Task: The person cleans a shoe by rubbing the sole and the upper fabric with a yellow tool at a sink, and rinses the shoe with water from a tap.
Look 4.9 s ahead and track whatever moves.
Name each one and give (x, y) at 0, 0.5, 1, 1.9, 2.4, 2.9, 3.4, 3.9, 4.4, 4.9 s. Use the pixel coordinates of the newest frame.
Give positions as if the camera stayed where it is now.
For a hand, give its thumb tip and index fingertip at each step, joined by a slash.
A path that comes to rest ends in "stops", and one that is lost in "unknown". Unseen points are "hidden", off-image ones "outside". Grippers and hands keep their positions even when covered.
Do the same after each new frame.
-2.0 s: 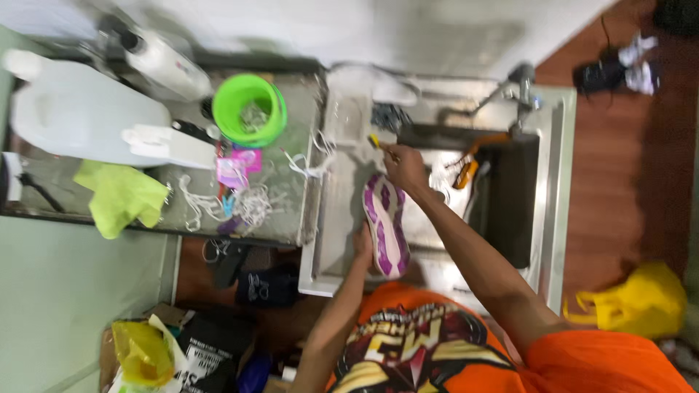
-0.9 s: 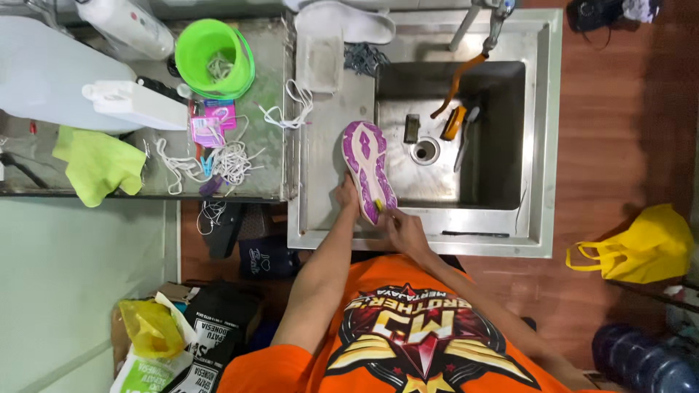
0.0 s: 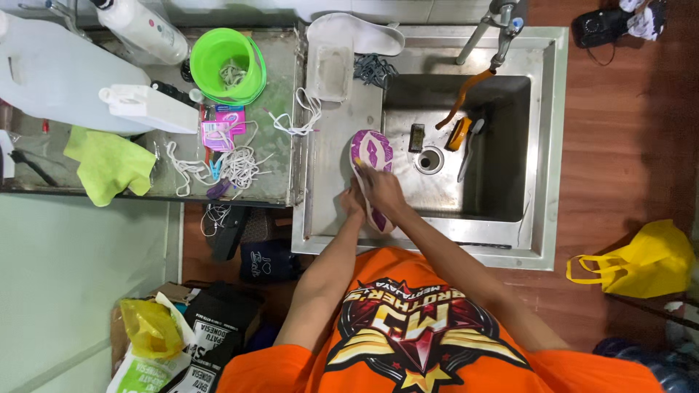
yellow toothbrush: (359, 166) (358, 149) (353, 159) (367, 122) (371, 123) (370, 121) (396, 139) (396, 146) (392, 158) (395, 205)
right hand: (363, 177)/(362, 167) (360, 154)/(361, 156) (355, 164)/(358, 170) (373, 123)/(371, 124) (376, 127)/(373, 127) (373, 124)/(370, 125) (401, 142)/(399, 142) (398, 148)/(396, 144) (396, 168)/(391, 165) (405, 212)/(399, 209)

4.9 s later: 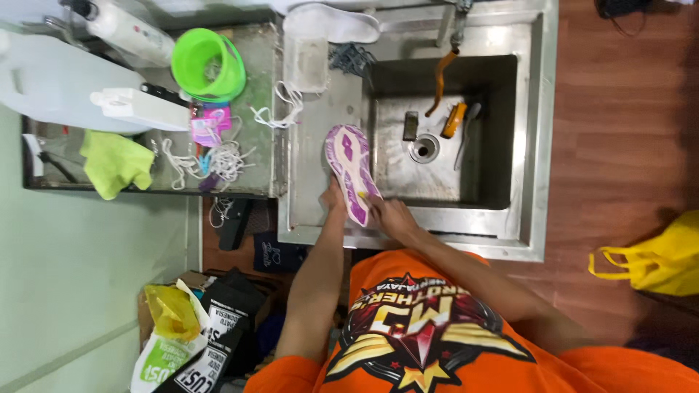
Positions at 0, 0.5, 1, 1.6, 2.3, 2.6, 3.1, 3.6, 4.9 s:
yellow toothbrush: (365, 199) (358, 181) (345, 170) (363, 213) (355, 221) (353, 209) (352, 205) (372, 227) (382, 224)
left hand: (341, 183)/(337, 184) (330, 174)/(337, 184) (329, 177)/(336, 188) (327, 176)/(335, 188) (328, 174)/(337, 187) (325, 173)/(335, 186) (328, 175)/(337, 187) (327, 174)/(336, 183) (330, 179)/(337, 191)
right hand: (374, 206)/(370, 203) (359, 191)/(357, 194) (349, 178)/(347, 175) (369, 221)/(366, 218) (366, 234)/(358, 224) (366, 222)/(359, 213) (361, 218)/(354, 206) (379, 236)/(373, 230) (395, 229)/(382, 221)

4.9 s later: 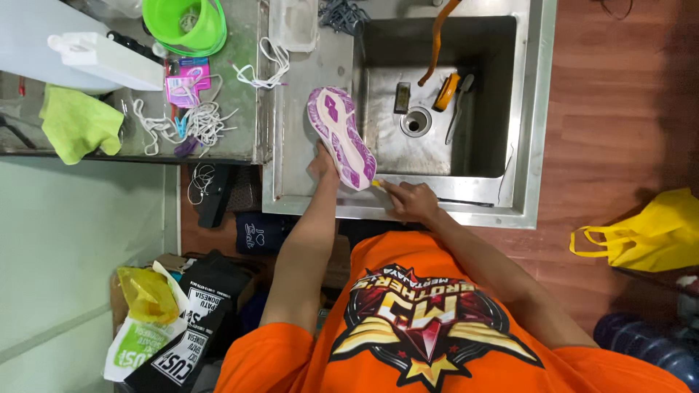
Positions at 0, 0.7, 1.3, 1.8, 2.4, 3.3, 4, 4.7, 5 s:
pink sneaker with purple sole: (341, 138) (341, 139) (305, 136) (378, 91) (382, 125) (379, 125) (376, 117) (389, 84) (387, 81)
yellow toothbrush: (378, 186) (392, 126) (322, 109) stops
orange tap hose: (437, 42) (437, 42) (437, 42) (437, 42) (457, 81) (469, 63) stops
left hand: (323, 137)/(330, 153) (320, 129)/(326, 148) (282, 136)/(306, 129) (375, 80)/(369, 88) (396, 112)/(378, 117) (394, 116)/(371, 121) (388, 111)/(373, 115) (408, 96)/(382, 90) (405, 89)/(384, 85)
right hand: (391, 192)/(379, 183) (396, 141)/(390, 124) (390, 21)/outside (452, 24)/(457, 5) (456, 126)/(454, 129) (418, 112)/(411, 104) (417, 113)/(414, 114) (421, 126)/(421, 130) (423, 128)/(415, 127)

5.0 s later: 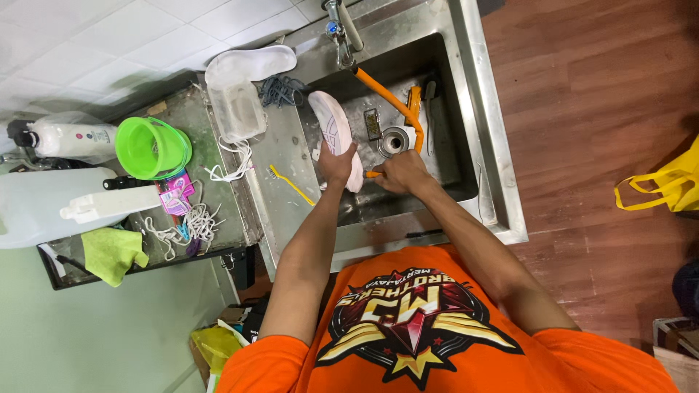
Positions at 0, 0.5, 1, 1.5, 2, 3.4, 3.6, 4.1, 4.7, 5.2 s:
pink sneaker with purple sole: (336, 140) (336, 144) (340, 162) (344, 183) (344, 188) (330, 164) (330, 164) (328, 170) (336, 158) (336, 160)
orange tap hose: (404, 109) (404, 113) (403, 110) (404, 96) (402, 97) (384, 100) (381, 104) (401, 118) (401, 126) (401, 113)
left hand: (355, 142)/(336, 142) (344, 140)/(329, 144) (335, 160)/(327, 164) (338, 175)/(341, 177) (337, 179)/(341, 181) (311, 155)/(314, 154) (305, 159)/(323, 152) (303, 163)/(321, 160) (311, 149)/(332, 148) (314, 157)/(331, 158)
right hand: (380, 178)/(376, 175) (379, 184)/(387, 179) (377, 182)/(383, 177) (374, 155)/(375, 153) (368, 159)/(381, 157) (388, 175)/(397, 170) (396, 167)/(406, 167) (425, 164)/(427, 168) (412, 165)/(418, 167) (404, 147)/(410, 147)

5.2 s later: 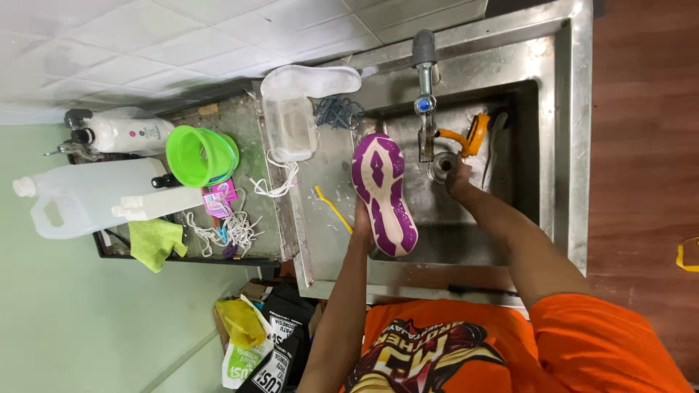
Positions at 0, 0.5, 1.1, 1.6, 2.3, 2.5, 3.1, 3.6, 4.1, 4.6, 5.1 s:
pink sneaker with purple sole: (383, 194) (396, 199) (390, 211) (348, 235) (320, 250) (325, 238) (333, 237) (332, 238) (328, 232) stops
yellow toothbrush: (333, 209) (333, 209) (333, 209) (330, 206) (325, 202) (397, 177) (464, 139) stops
orange tap hose: (458, 140) (436, 131) stops
small brown scrub brush: (426, 150) (426, 150) (426, 150) (426, 150) (426, 150) (426, 150) (424, 145) (441, 155) (431, 167) (434, 229) (355, 160)
left hand: (361, 189)/(378, 189) (380, 189)/(390, 205) (389, 203)/(378, 196) (347, 227)/(342, 220) (325, 241)/(321, 246) (328, 227)/(318, 235) (338, 219)/(331, 233) (339, 214)/(326, 234) (332, 217)/(325, 224) (319, 217)/(319, 216) (319, 217)/(319, 213)
right hand: (454, 178)/(461, 177) (413, 215)/(416, 191) (403, 248)/(410, 202) (461, 181)/(453, 167) (342, 220)/(342, 216) (402, 190)/(405, 183) (420, 156)/(433, 147) (437, 140)/(444, 142) (421, 165)/(438, 157) (425, 224)/(454, 192) (334, 149)/(370, 95)

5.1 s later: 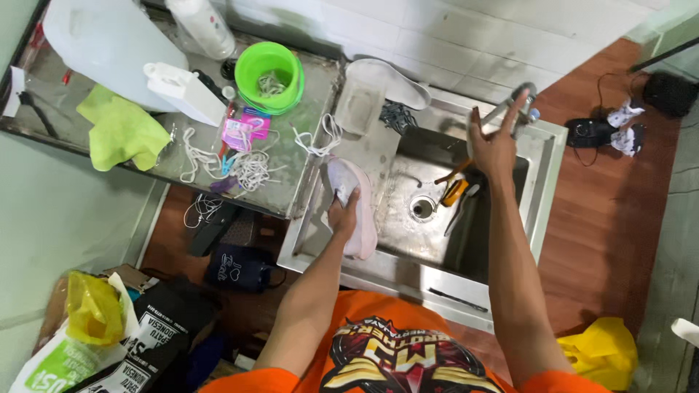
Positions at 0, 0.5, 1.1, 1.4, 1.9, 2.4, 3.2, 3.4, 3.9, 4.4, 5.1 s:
small brown scrub brush: (476, 133) (423, 177) (356, 106) (363, 79) (385, 185) (382, 213) (381, 205) (366, 253) (370, 227) (377, 200) (381, 215)
left hand: (358, 186)/(342, 189) (360, 183)/(348, 192) (355, 177)/(355, 193) (357, 185)/(355, 202) (359, 186)/(353, 196) (357, 188)/(351, 203) (348, 192)/(344, 201) stops
right hand: (463, 120)/(518, 95) (406, 176)/(430, 165) (349, 113)/(362, 96) (356, 85)/(370, 62) (371, 185)/(376, 167) (371, 209)/(371, 196) (366, 203)/(372, 187) (355, 260)/(354, 243) (359, 227)/(366, 217) (365, 199)/(370, 187) (368, 213)/(371, 201)

